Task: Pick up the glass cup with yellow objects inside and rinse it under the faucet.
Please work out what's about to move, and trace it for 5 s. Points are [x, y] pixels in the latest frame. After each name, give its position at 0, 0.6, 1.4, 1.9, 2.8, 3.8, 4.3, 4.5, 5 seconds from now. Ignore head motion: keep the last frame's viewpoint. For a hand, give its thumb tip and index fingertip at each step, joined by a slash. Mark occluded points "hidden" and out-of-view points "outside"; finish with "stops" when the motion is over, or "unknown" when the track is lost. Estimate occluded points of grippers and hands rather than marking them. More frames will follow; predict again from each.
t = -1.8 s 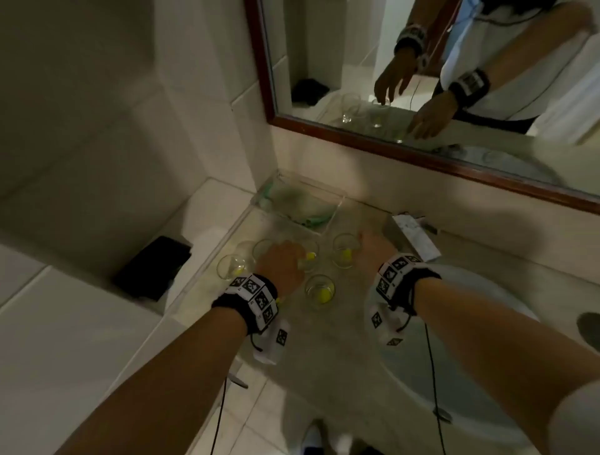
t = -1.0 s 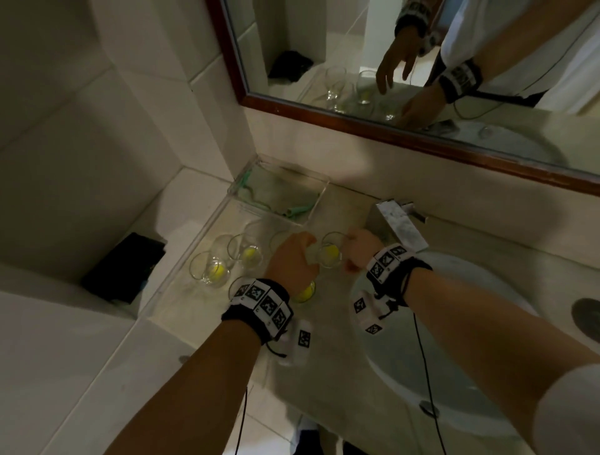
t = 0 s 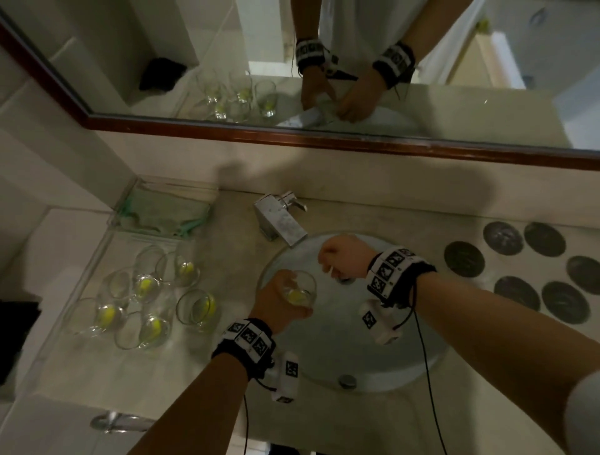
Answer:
clear glass cup with yellow contents: [299, 290] [296, 256] [297, 253] [297, 253] [297, 253] [300, 258] [302, 258] stops
left hand: [313, 311]/[297, 276] [314, 272]/[290, 246] [309, 270]/[293, 236] [311, 270]/[294, 235] [311, 272]/[302, 243] [303, 270]/[307, 264] [304, 266]/[303, 274] [310, 266]/[308, 268] [302, 272]/[313, 272]
right hand: [322, 255]/[322, 265] [310, 206]/[307, 196] [308, 207]/[297, 205] [308, 208]/[299, 204] [313, 242]/[309, 243] [305, 252]/[301, 251] [304, 254]/[298, 250] [305, 254]/[301, 248] [306, 253]/[300, 246]

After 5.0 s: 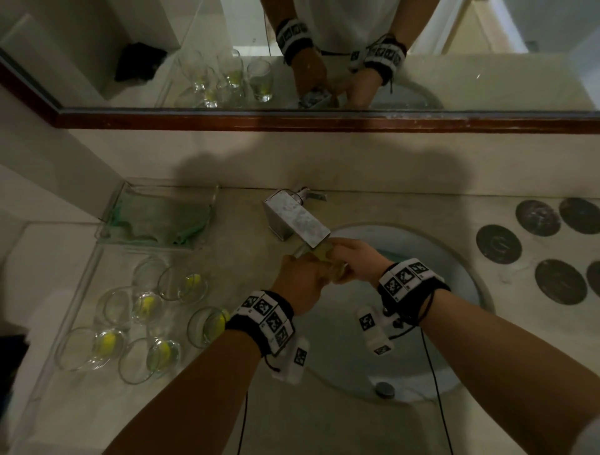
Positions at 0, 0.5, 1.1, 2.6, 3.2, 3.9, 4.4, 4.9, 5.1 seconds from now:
clear glass cup with yellow contents: [327, 259] [329, 262] [326, 258] [317, 261] stops
left hand: [326, 276]/[337, 273] [327, 279]/[337, 268] [323, 268]/[327, 261] [341, 280]/[324, 245] [323, 284]/[315, 263] [331, 289]/[319, 259] [319, 278]/[306, 257] [322, 287]/[315, 265] [314, 277]/[305, 255]
right hand: [328, 253]/[320, 245] [329, 255]/[320, 250] [321, 247]/[317, 242] [302, 259]/[312, 235] [297, 264]/[313, 244] [298, 269]/[303, 236] [299, 246]/[312, 245] [302, 259]/[307, 239] [294, 248]/[306, 235]

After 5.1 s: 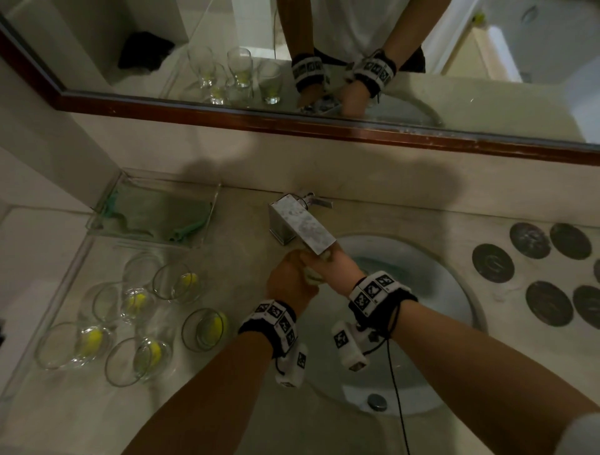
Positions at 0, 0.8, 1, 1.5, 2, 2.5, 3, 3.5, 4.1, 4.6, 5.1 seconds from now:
clear glass cup with yellow contents: [314, 267] [315, 268] [314, 266] [318, 262] [317, 260] [321, 265] [323, 262] [320, 262] [325, 256] [348, 286] [415, 286]
left hand: [314, 284]/[306, 261] [327, 286]/[314, 252] [336, 284]/[319, 249] [340, 269]/[315, 246] [343, 268]/[313, 246] [338, 270]/[327, 262] [339, 279]/[326, 263] [329, 289]/[307, 253] [335, 275]/[317, 258] [359, 311]/[349, 274] [416, 309]/[397, 269]
right hand: [296, 254]/[308, 241] [298, 258]/[310, 240] [304, 274]/[310, 246] [326, 248]/[320, 258] [324, 246]/[315, 253] [322, 259]/[324, 247] [328, 263]/[330, 240] [334, 219]/[328, 192] [336, 226]/[327, 197] [332, 278]/[336, 261] [398, 287]/[406, 269]

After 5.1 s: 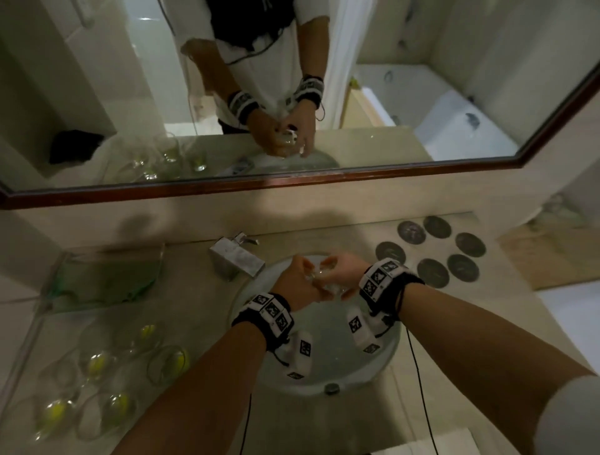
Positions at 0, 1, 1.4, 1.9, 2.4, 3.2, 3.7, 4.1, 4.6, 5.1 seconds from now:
clear glass cup with yellow contents: [323, 278] [417, 286] [426, 306] [424, 311] [425, 295] stops
clear glass cup with yellow contents: [169, 365] [169, 365] [169, 365] [169, 365] [169, 365] [169, 365] [169, 365] [177, 362] [233, 333] [279, 305]
left hand: [330, 295]/[312, 271] [453, 302]/[427, 271] [462, 325]/[437, 289] [458, 328]/[437, 295] [462, 313]/[432, 287] [230, 342]/[221, 326] [134, 378]/[125, 351] [141, 373]/[135, 348] [226, 339]/[218, 316] [294, 320]/[272, 286]
right hand: [311, 282]/[318, 269] [436, 281]/[427, 278] [454, 296]/[439, 294] [452, 300]/[435, 297] [466, 289]/[450, 286] [256, 317]/[243, 307] [182, 376]/[173, 335] [178, 391]/[158, 344] [231, 358]/[227, 315] [282, 317]/[276, 286]

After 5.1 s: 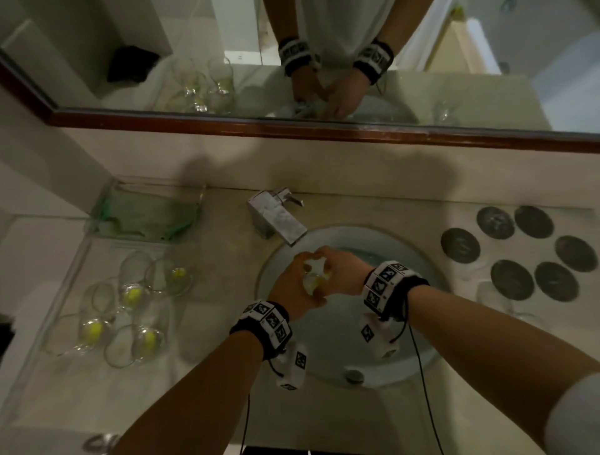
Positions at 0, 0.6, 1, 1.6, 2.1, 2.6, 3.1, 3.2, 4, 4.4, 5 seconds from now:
clear glass cup with yellow contents: [314, 277] [296, 257] [295, 254] [296, 251] [295, 253] [296, 252] [299, 254] [300, 255] [305, 258] stops
left hand: [328, 299]/[310, 256] [316, 273]/[292, 250] [316, 267]/[290, 238] [317, 264]/[291, 234] [312, 267]/[288, 237] [315, 266]/[292, 235] [313, 265]/[297, 240] [307, 259]/[293, 243] [305, 256]/[300, 270] [308, 261]/[308, 252] [303, 273]/[308, 268]
right hand: [315, 294]/[314, 256] [301, 194]/[296, 188] [295, 194]/[284, 196] [301, 196]/[287, 196] [301, 192]/[288, 192] [303, 218]/[302, 228] [302, 241]/[296, 243] [303, 240]/[299, 243] [296, 244]/[295, 250] [299, 250]/[294, 245] [300, 248]/[295, 244]

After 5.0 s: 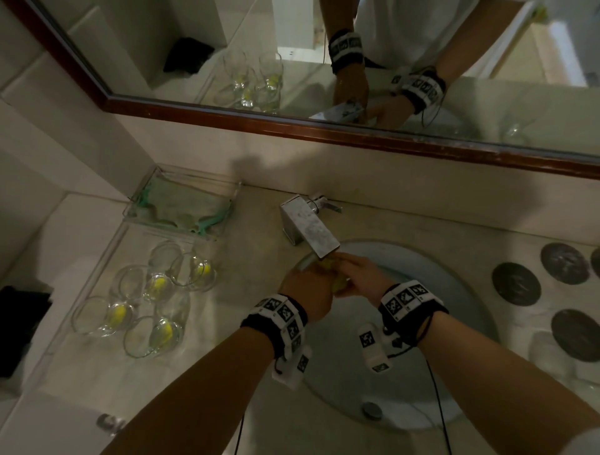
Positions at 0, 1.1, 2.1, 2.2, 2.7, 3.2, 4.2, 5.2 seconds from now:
clear glass cup with yellow contents: [333, 274] [334, 268] [337, 269] [334, 269] [326, 267] [328, 272] [324, 276] [318, 273]
left hand: [329, 289]/[335, 284] [332, 279]/[334, 267] [316, 283]/[311, 263] [327, 294]/[316, 258] [347, 289]/[326, 253] [337, 302]/[330, 284] [335, 306]/[332, 278] [327, 302]/[324, 281]
right hand: [329, 261]/[324, 256] [331, 255]/[324, 250] [344, 258]/[338, 251] [341, 255]/[334, 250] [314, 274]/[321, 261] [323, 279]/[317, 258] [309, 278]/[315, 253] [307, 278]/[308, 243]

